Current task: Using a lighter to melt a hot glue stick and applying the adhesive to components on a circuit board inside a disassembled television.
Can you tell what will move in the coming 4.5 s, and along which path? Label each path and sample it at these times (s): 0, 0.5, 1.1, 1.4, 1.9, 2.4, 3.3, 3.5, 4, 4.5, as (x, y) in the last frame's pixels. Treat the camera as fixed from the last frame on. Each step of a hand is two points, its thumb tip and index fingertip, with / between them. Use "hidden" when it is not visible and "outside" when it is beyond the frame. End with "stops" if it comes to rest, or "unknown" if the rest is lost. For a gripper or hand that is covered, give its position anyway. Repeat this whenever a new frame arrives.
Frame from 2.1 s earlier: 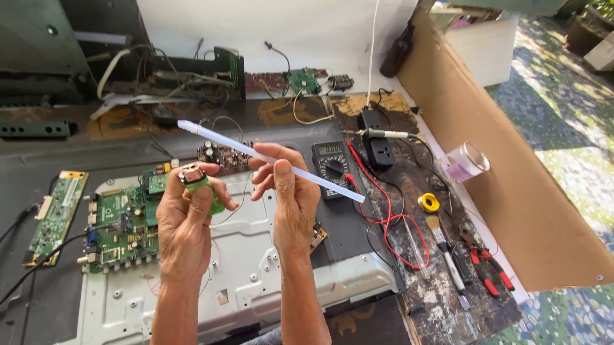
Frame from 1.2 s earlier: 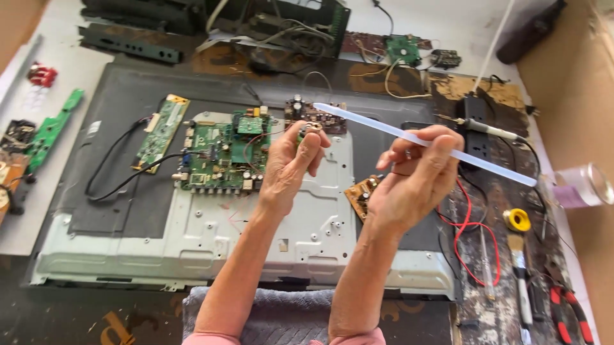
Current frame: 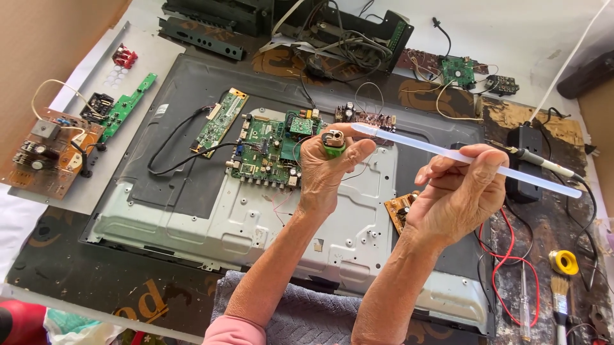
green lighter: (333, 146) (323, 142) (302, 135) (300, 133) (304, 139) (347, 160) (361, 196) (363, 200) (370, 190) (357, 177)
translucent hot glue stick: (466, 159) (455, 153) (443, 154) (440, 160) (444, 160) (484, 153) (480, 128) (480, 116) (483, 124) (464, 113)
left hand: (368, 144)/(358, 140) (358, 136)/(359, 138) (334, 127)/(337, 126) (339, 130)/(334, 130) (340, 138)/(345, 130) (390, 180)/(391, 158) (398, 227)/(393, 187) (403, 227)/(392, 193) (413, 220)/(405, 187) (403, 200)/(397, 167)
right hand: (498, 158)/(462, 158) (485, 149)/(458, 151) (441, 146)/(426, 150) (434, 153)/(423, 155) (448, 154)/(441, 154) (494, 154)/(480, 148) (459, 155)/(436, 137) (458, 151)/(431, 128) (456, 152)/(439, 141) (422, 148)/(475, 116)

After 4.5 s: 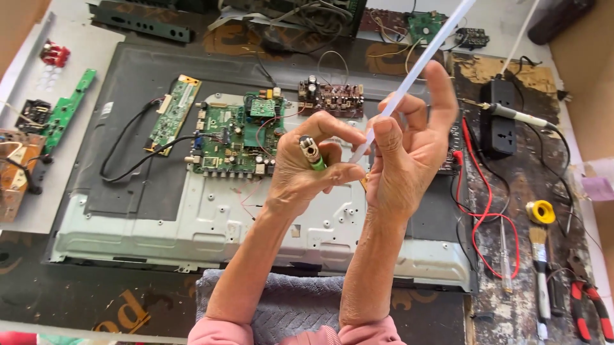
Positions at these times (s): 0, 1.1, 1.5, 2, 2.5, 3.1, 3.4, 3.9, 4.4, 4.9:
green lighter: (314, 156) (268, 151) (268, 156) (264, 144) (268, 141) (275, 145) (282, 145) (301, 154) (297, 134) (321, 128)
translucent hot glue stick: (416, 72) (365, 56) (373, 62) (415, 71) (419, 123) (454, 119) (452, 100) (465, 89) (487, 109) (568, 173)
left hand: (364, 174)/(355, 140) (330, 173)/(317, 135) (331, 182)/(317, 141) (322, 155)/(317, 130) (321, 146)/(309, 106) (324, 148)/(324, 129) (328, 138)/(324, 131) (346, 146)/(341, 144) (331, 144)/(331, 123) (332, 128)/(334, 116)
right hand: (377, 116)/(431, 74) (320, 145)/(341, 137) (318, 154)/(340, 148) (315, 140)/(336, 138) (393, 115)/(375, 118) (393, 120)/(370, 126) (387, 117)/(362, 117) (410, 114)/(382, 118) (466, 121)/(425, 119) (560, 180)/(510, 173)

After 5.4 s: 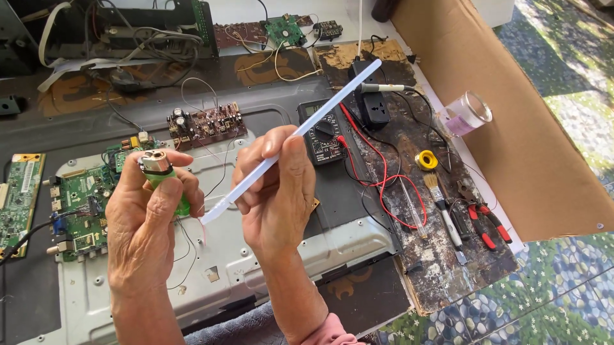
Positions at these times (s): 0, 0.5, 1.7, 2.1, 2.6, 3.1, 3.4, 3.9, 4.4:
green lighter: (163, 179) (219, 192) (186, 185) (201, 170) (181, 170) (139, 190) (140, 201) (132, 208) (121, 214)
translucent hot glue stick: (293, 137) (387, 157) (282, 104) (347, 130) (323, 130) (309, 128) (301, 134) (282, 137) (278, 140)
left hand: (172, 178)/(173, 173) (237, 198)/(239, 190) (205, 189)/(217, 176) (216, 175)/(227, 157) (198, 173)/(208, 154) (184, 183)/(182, 165) (193, 192)/(184, 181) (170, 183)/(161, 184) (166, 193)/(157, 192)
right hand: (296, 140)/(265, 157) (381, 167)/(348, 170) (267, 131)/(244, 159) (332, 133)/(309, 132) (317, 130)/(286, 129) (297, 133)/(268, 144) (289, 138)/(260, 151) (272, 139)/(250, 152) (271, 138)/(250, 152)

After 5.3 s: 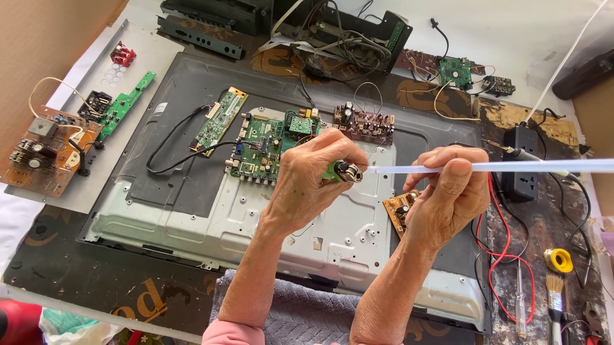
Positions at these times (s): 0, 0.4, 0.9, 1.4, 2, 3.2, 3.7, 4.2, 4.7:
green lighter: (341, 172) (339, 170) (329, 154) (326, 151) (340, 164) (346, 168) (348, 178) (323, 148) (313, 155)
translucent hot glue stick: (494, 167) (486, 152) (492, 170) (497, 172) (504, 172) (475, 138) (483, 124) (405, 56) (411, 60)
left hand: (364, 168)/(366, 169) (379, 190)/(378, 182) (378, 156)/(377, 146) (363, 156)/(379, 140) (384, 171)/(389, 165) (384, 195)/(386, 173) (391, 212)/(392, 183) (372, 158)/(363, 136) (364, 165)/(351, 144)
right hand: (472, 161)/(434, 163) (480, 152)/(443, 167) (492, 164)/(455, 160) (490, 165)/(457, 170) (480, 165)/(446, 168) (454, 143)/(428, 145) (458, 147)/(433, 142) (374, 150)/(389, 133) (362, 162)/(380, 143)

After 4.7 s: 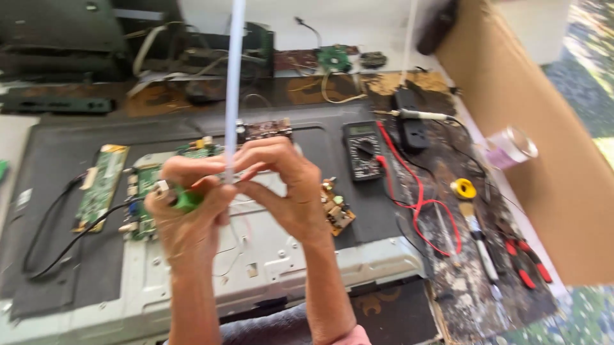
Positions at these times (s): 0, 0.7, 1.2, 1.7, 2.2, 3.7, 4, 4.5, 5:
green lighter: (179, 197) (171, 203) (169, 206) (169, 205) (191, 190) (209, 164) (183, 171) (190, 181) (184, 185)
translucent hot glue stick: (233, 77) (221, 74) (218, 76) (239, 78) (298, 118) (328, 137) (325, 137) (304, 143) (312, 148)
left hand: (237, 187)/(220, 171) (219, 188)/(196, 183) (221, 188)/(195, 188) (220, 186)/(202, 182) (237, 183)/(235, 173) (197, 150)/(209, 139) (207, 169)/(213, 131) (225, 168)/(221, 168) (210, 163)/(212, 167)
right hand: (227, 187)/(236, 164) (235, 188)/(237, 171) (238, 189)/(237, 176) (245, 181)/(249, 173) (300, 139)/(304, 125) (328, 133)/(316, 138) (330, 131)/(317, 134) (317, 134)/(306, 136) (295, 145)/(299, 139)

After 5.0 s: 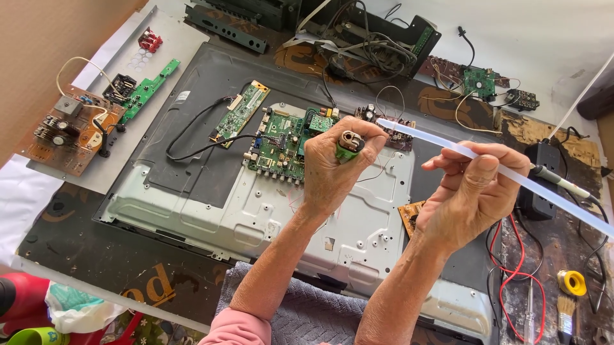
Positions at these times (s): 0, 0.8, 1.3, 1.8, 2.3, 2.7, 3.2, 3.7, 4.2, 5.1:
green lighter: (348, 147) (382, 150) (372, 133) (359, 130) (361, 142) (360, 145) (366, 144) (370, 146) (364, 145) (365, 144)
translucent hot glue stick: (499, 168) (535, 184) (524, 179) (541, 187) (524, 182) (517, 180) (524, 179) (520, 177) (520, 178) (508, 175)
left hand: (382, 138)/(381, 142) (387, 161)/(391, 149) (381, 140)/(386, 137) (375, 136)/(367, 140) (379, 140)/(369, 163) (384, 144)/(355, 157) (387, 140)/(363, 161) (389, 149)/(369, 159) (380, 147)/(358, 157) (382, 145)/(362, 156)
right hand: (490, 158)/(479, 152) (560, 193)/(525, 179) (548, 185)/(502, 169) (573, 197)/(532, 183) (553, 189)/(511, 178) (545, 185)/(505, 176) (541, 178)/(501, 167) (535, 174)/(494, 168) (536, 176)/(496, 171) (510, 166)/(472, 162)

